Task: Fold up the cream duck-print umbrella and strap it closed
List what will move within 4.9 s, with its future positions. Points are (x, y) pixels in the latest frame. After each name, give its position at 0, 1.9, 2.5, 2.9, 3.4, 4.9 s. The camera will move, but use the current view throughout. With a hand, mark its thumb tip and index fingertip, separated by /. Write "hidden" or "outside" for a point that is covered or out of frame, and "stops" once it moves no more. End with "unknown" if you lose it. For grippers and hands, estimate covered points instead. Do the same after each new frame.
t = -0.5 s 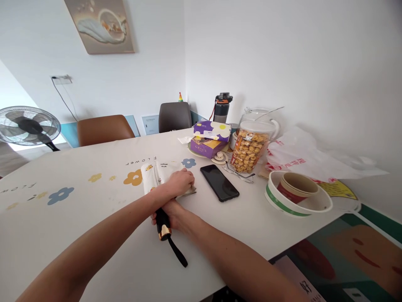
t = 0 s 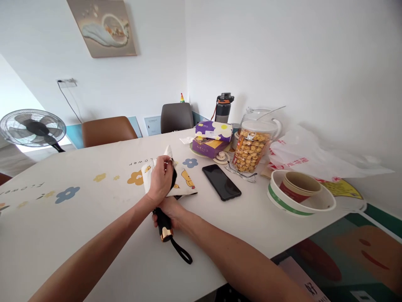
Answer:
left hand: (169, 161)/(170, 160) (149, 171)/(148, 170) (146, 168)/(154, 168) (152, 169)/(154, 172) (188, 186)/(190, 181) (119, 195)/(119, 191)
right hand: (151, 205)/(152, 203) (153, 208)/(157, 203) (145, 210)/(148, 208) (146, 202)/(150, 200) (154, 194)/(153, 199) (150, 195)/(155, 198)

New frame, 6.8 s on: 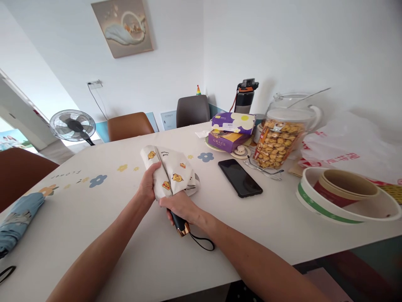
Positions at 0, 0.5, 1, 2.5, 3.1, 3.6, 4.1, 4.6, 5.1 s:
left hand: (162, 163)/(167, 163) (164, 166)/(164, 167) (200, 181)/(208, 182) (132, 185)/(131, 184) (133, 203)/(138, 190) (140, 179)/(143, 171) (167, 159)/(169, 161) (164, 157)/(171, 162) (155, 153)/(176, 159)
right hand: (161, 203)/(164, 201) (159, 197)/(161, 195) (167, 191)/(166, 196) (163, 188)/(164, 196) (171, 179)/(167, 196) (164, 193)/(166, 203) (164, 193)/(168, 202) (161, 188)/(160, 199) (163, 185)/(168, 197)

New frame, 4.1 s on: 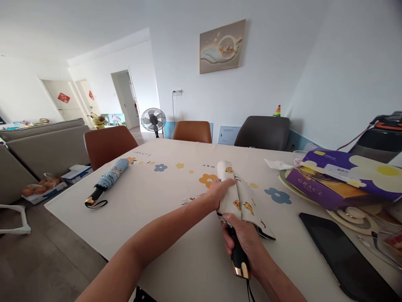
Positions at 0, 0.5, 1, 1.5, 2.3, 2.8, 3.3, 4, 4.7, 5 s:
cream duck-print umbrella: (235, 206) (233, 203) (237, 200) (236, 200) (233, 203) (230, 205) (239, 199) (246, 201) (236, 205) (238, 208)
left hand: (236, 180)/(234, 183) (233, 176)/(236, 185) (225, 169)/(245, 184) (222, 174)/(229, 185) (228, 179)/(221, 187) unknown
right hand: (223, 215)/(226, 228) (222, 209)/(216, 219) (227, 207)/(229, 223) (233, 205)/(235, 223) (233, 208)/(225, 216) (228, 210)/(216, 211) (230, 208)/(235, 228) (225, 212)/(232, 223) (226, 205)/(219, 211) (226, 207)/(228, 217)

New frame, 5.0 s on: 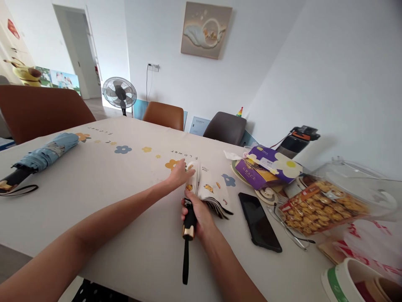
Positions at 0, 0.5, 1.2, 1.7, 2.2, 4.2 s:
left hand: (196, 170)/(189, 163) (222, 210)/(226, 208) (227, 174)/(233, 177) (158, 169)/(161, 170) (148, 176)/(151, 178) (194, 172)/(192, 175)

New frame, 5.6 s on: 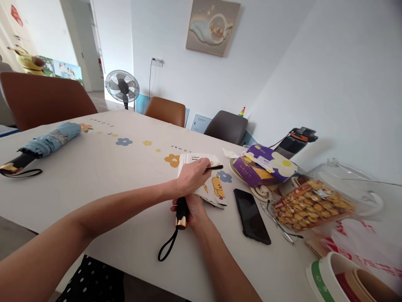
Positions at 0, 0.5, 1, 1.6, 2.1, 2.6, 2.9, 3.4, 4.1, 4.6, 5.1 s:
cream duck-print umbrella: (190, 183) (187, 176) (189, 175) (190, 175) (192, 179) (190, 176) (189, 175) (187, 176) (184, 180) (189, 176) (188, 182)
left hand: (208, 168)/(206, 170) (163, 164)/(163, 167) (159, 162)/(158, 166) (161, 167)/(161, 160) (190, 164)/(188, 161) (189, 156)/(196, 164) (189, 154)/(195, 161) (184, 148)/(190, 156) (191, 171)/(188, 171) (195, 162)/(192, 165) (199, 179)/(202, 172)
right hand: (179, 189)/(178, 190) (177, 184)/(179, 188) (185, 179)/(184, 187) (183, 182)/(183, 193) (179, 183)/(180, 194) (180, 183)/(178, 196) (179, 182)/(175, 194) (176, 185)/(177, 198) (174, 187)/(172, 194) (178, 183)/(173, 191) (178, 191)/(178, 194)

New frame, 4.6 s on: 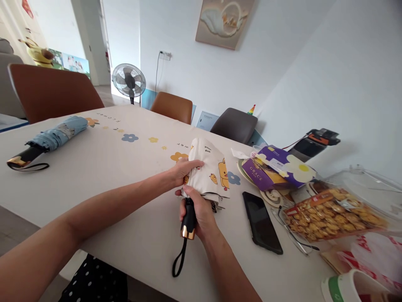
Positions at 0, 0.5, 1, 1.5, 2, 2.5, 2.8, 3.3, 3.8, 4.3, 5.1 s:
left hand: (204, 163)/(200, 165) (207, 181)/(211, 174) (212, 195)/(214, 184) (213, 190)/(211, 192) (216, 181)/(218, 184) (205, 157)/(211, 153) (195, 151)/(200, 149) (181, 146)/(180, 150) (181, 146)/(181, 149) (216, 158)/(215, 160) (201, 168)/(204, 162)
right hand: (185, 185)/(180, 192) (184, 192)/(184, 195) (185, 191)/(185, 191) (188, 191)/(187, 191) (188, 190)/(188, 191) (185, 188)/(186, 191) stops

